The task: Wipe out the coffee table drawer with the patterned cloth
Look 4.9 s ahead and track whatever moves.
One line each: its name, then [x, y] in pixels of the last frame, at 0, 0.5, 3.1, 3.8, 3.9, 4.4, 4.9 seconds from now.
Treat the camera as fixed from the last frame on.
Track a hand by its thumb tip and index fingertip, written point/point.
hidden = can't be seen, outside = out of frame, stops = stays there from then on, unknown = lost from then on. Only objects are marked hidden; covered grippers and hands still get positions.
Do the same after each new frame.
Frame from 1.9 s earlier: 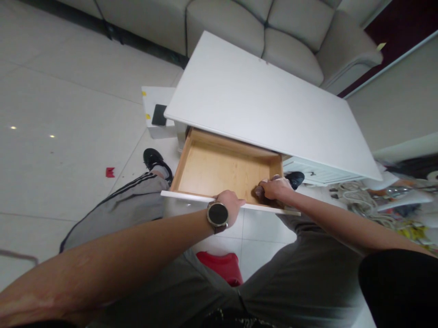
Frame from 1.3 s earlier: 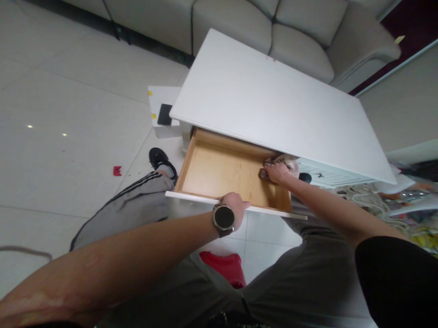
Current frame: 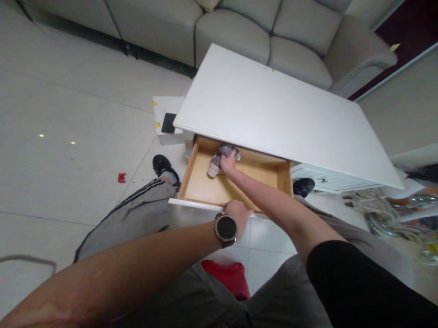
brown and cream patterned cloth: [222, 158] [236, 161] [220, 173] [261, 173] [266, 174] [260, 175] [209, 163]
right hand: [224, 156]/[234, 146] [242, 161]/[247, 149] [217, 195]/[206, 173] [248, 185]/[250, 167] [254, 186]/[257, 169] [249, 189]/[249, 169] [196, 176]/[200, 153]

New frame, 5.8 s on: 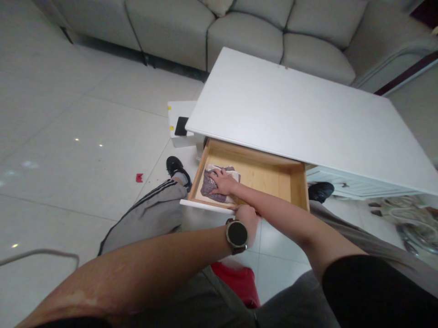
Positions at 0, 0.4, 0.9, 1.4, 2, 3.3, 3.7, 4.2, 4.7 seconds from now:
brown and cream patterned cloth: [219, 183] [259, 181] [278, 195] [265, 192] [249, 188] [247, 188] [238, 185] [238, 185] [278, 196]
right hand: [209, 195]/[207, 176] [252, 192]/[250, 173] [273, 205]/[267, 188] unknown

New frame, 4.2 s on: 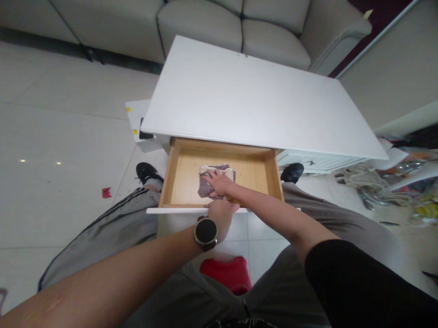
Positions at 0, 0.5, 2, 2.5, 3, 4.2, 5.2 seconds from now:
brown and cream patterned cloth: [216, 180] [257, 184] [193, 171] [196, 184] [195, 175] [248, 165] [241, 185]
left hand: [229, 209]/[232, 210] [229, 211]/[232, 211] [230, 219]/[236, 212] [228, 216]/[236, 209] [231, 217]/[241, 209] [239, 173]/[245, 158] [244, 185]/[242, 166]
right hand: [211, 197]/[202, 178] [254, 197]/[244, 178] [184, 185]/[180, 172] [191, 181]/[183, 176] [196, 169]/[188, 161] [260, 185]/[248, 151] [251, 177]/[259, 175]

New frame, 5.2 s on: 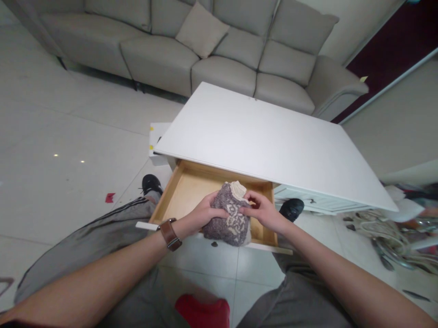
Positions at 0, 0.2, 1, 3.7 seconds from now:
brown and cream patterned cloth: [229, 215] [231, 210] [227, 224] hidden
right hand: [239, 209]/[248, 207] [244, 200]/[256, 205] [237, 208]/[242, 199] [263, 217]/[260, 211]

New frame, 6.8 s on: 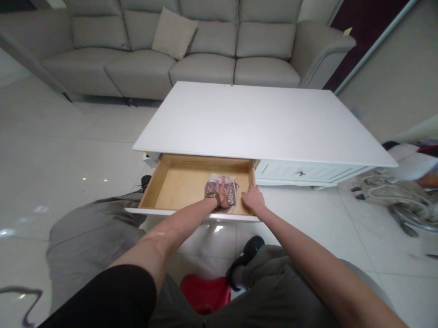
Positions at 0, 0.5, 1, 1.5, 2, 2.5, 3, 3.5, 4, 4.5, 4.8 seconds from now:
brown and cream patterned cloth: [222, 192] [234, 193] [235, 179] [229, 178] [180, 177] [180, 178] [184, 185] [206, 185] [236, 196] [236, 197] [232, 200]
left hand: [230, 202]/[232, 185] [249, 211]/[247, 186] [248, 186]/[247, 173] [238, 189]/[239, 170] [191, 183]/[184, 166] [190, 191]/[188, 171] [184, 201]/[192, 177] [214, 191]/[212, 187] [248, 212]/[244, 203] [238, 208]/[239, 205] [239, 204]/[239, 204]

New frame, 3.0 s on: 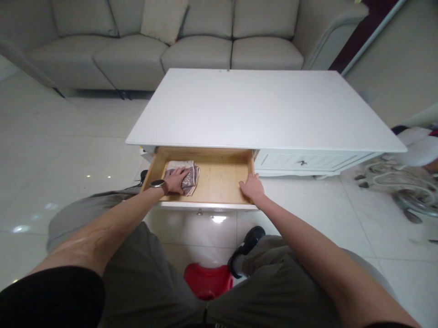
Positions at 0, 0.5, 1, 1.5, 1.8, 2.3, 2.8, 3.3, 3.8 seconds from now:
brown and cream patterned cloth: [182, 178] [204, 178] [235, 187] [234, 189] [230, 191] [236, 190] [195, 192] [169, 190] [197, 181]
left hand: [183, 194]/[190, 170] [213, 183]/[210, 179] [247, 203]/[243, 195] [237, 199]/[238, 196] [238, 195]/[237, 195] [242, 205]/[243, 196] [193, 202]/[196, 198] [170, 190]/[172, 188] [195, 192]/[202, 175]

